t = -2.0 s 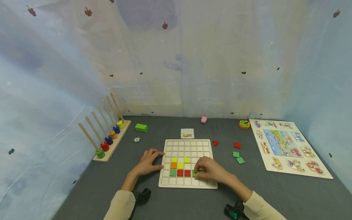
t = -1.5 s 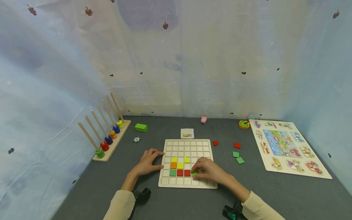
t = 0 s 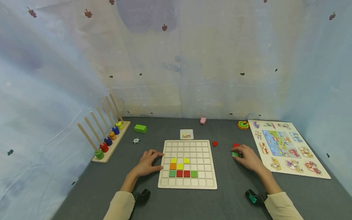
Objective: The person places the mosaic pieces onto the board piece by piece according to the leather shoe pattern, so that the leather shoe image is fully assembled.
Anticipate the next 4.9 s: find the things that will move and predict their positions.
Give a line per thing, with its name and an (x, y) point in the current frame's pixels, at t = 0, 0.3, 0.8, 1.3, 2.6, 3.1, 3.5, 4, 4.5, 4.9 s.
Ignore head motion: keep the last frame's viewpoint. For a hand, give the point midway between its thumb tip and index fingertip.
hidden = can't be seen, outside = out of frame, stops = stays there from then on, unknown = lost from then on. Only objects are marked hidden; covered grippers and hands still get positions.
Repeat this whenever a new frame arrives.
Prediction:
green square tile: (235, 155) (229, 153) (209, 163) (202, 174) stops
green square tile: (240, 160) (240, 160) (240, 160) (240, 160) (240, 160) (240, 160) (240, 160) (232, 161) (205, 164) (191, 168)
right hand: (231, 154) (226, 153) (207, 165) (198, 177) (216, 163) (229, 160) (238, 163) (229, 162) (202, 165) (189, 170)

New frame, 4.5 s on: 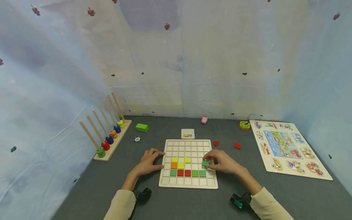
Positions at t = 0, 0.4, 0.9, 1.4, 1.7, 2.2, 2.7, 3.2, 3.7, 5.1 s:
green square tile: (206, 163) (192, 167) (188, 166) stops
red square tile: (238, 146) (238, 146) (238, 146) (238, 146) (238, 146) (238, 146) (238, 146) (237, 146) (223, 148) (195, 166)
right hand: (203, 164) (190, 170) (187, 170) (187, 169) (196, 161) (221, 150) (234, 145) (235, 147) (220, 149) (193, 168)

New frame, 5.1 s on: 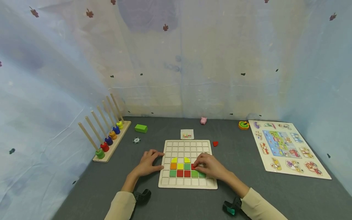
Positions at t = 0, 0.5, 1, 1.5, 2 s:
small red mosaic piece: (216, 144) (216, 144) (215, 144) (214, 144) (201, 161)
right hand: (192, 169) (211, 147) (213, 144) (210, 146) (197, 162)

